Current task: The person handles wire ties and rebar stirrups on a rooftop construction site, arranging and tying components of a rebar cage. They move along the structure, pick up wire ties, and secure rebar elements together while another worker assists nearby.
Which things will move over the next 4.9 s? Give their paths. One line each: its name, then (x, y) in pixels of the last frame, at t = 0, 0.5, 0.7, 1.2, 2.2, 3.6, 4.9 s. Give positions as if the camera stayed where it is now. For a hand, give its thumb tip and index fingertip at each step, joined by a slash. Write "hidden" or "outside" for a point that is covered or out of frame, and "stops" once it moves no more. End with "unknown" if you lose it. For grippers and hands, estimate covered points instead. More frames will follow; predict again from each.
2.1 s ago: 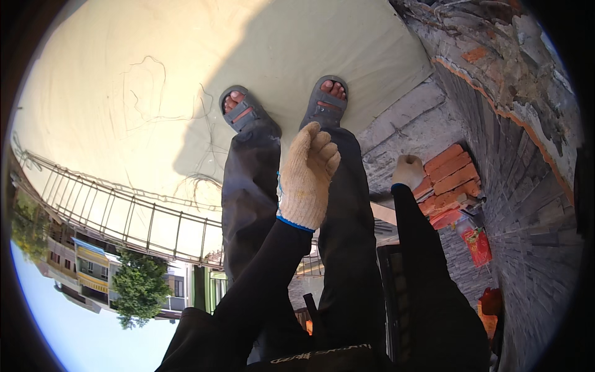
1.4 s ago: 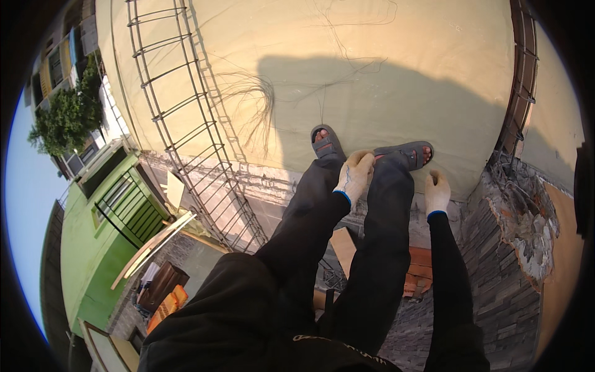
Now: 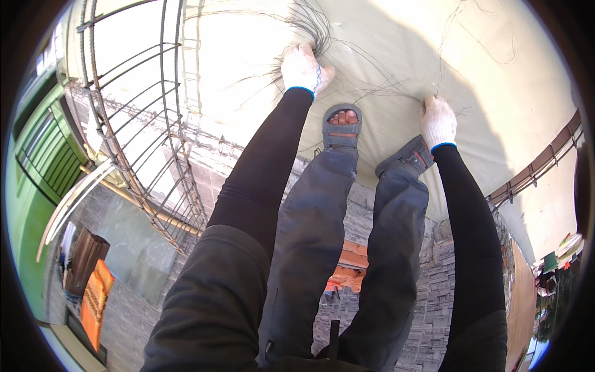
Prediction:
bundle of thin wire ties: (318, 45) (355, 72) (359, 80) (383, 102) (280, 204) (408, 240) outside
left hand: (325, 66)/(310, 45) (349, 85)/(347, 70) (352, 91)/(347, 79) (377, 120)/(369, 114) (293, 198)/(279, 205) (419, 235)/(397, 225) (272, 371)/(259, 366)
right hand: (428, 107)/(429, 106) (397, 119)/(410, 103) (407, 110)/(411, 105) (437, 131)/(438, 118) (515, 222)/(513, 220) (322, 291)/(327, 284) (477, 221)/(493, 204)

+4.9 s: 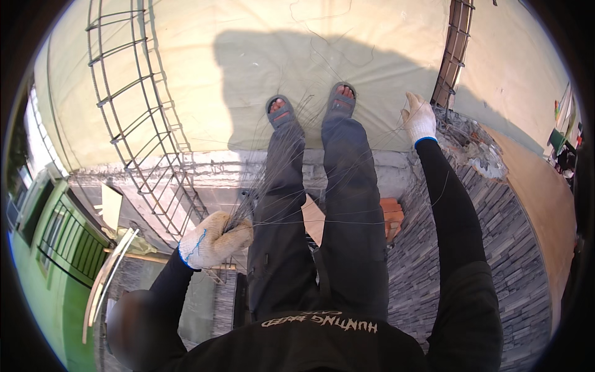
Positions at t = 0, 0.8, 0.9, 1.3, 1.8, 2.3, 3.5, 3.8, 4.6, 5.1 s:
bundle of thin wire ties: (244, 205) (293, 169) (297, 169) (308, 175) (290, 252) (310, 292) (250, 194) (253, 169) (236, 150) (212, 149)
left hand: (248, 230)/(244, 241) (262, 196)/(250, 199) (246, 193)/(236, 194) (297, 206)/(287, 213) (296, 265)/(300, 281) (314, 292)/(327, 298) (231, 179)/(253, 172) (233, 162)/(255, 168) (217, 144)/(245, 146) (204, 152)/(226, 166)
right hand: (405, 113)/(409, 94) (342, 137)/(343, 133) (359, 151)/(362, 143) (362, 139)/(367, 139) (308, 75)/(304, 67) (294, 87)/(294, 84) (326, 207)/(322, 209) (327, 190)/(322, 191) (321, 207)/(318, 201) (332, 130)/(324, 143)

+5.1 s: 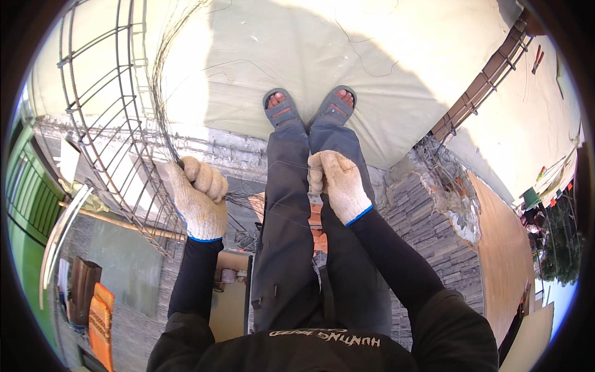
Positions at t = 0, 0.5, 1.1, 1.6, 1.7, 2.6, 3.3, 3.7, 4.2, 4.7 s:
bundle of thin wire ties: (175, 156) (191, 164) (173, 186) outside outside hidden hidden outside outside outside
single bent wire tie: (355, 48) (364, 29) (325, 96) hidden hidden hidden hidden hidden hidden hidden
left hand: (165, 159)/(190, 181) (181, 177)/(211, 191) (168, 204)/(196, 210) outside outside unknown
right hand: (325, 153)/(311, 165) (339, 31)/(359, 16) (317, 108)/(319, 110) outside unknown

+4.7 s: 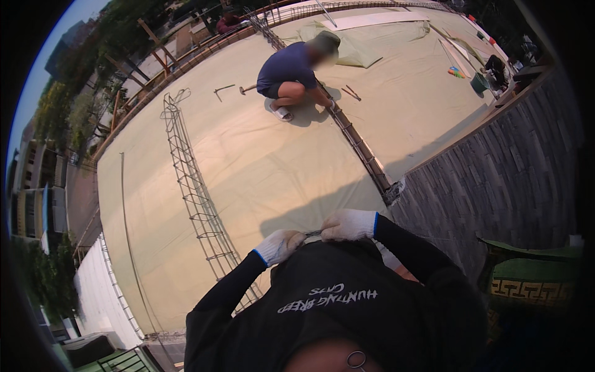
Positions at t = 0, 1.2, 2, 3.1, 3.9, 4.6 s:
bundle of thin wire ties: (313, 233) (304, 226) (323, 238) (356, 218) (386, 180) (375, 216)
left hand: (304, 236)/(299, 243) (298, 231)/(294, 225) (305, 246)/(304, 246) (338, 221)/(329, 216) (351, 172)/(348, 171) (340, 212)/(334, 216)
right hand: (324, 236)/(325, 236) (311, 230)/(314, 231) (347, 248)/(350, 245) (378, 234)/(379, 233) (406, 222)/(407, 219) (394, 262)/(397, 261)

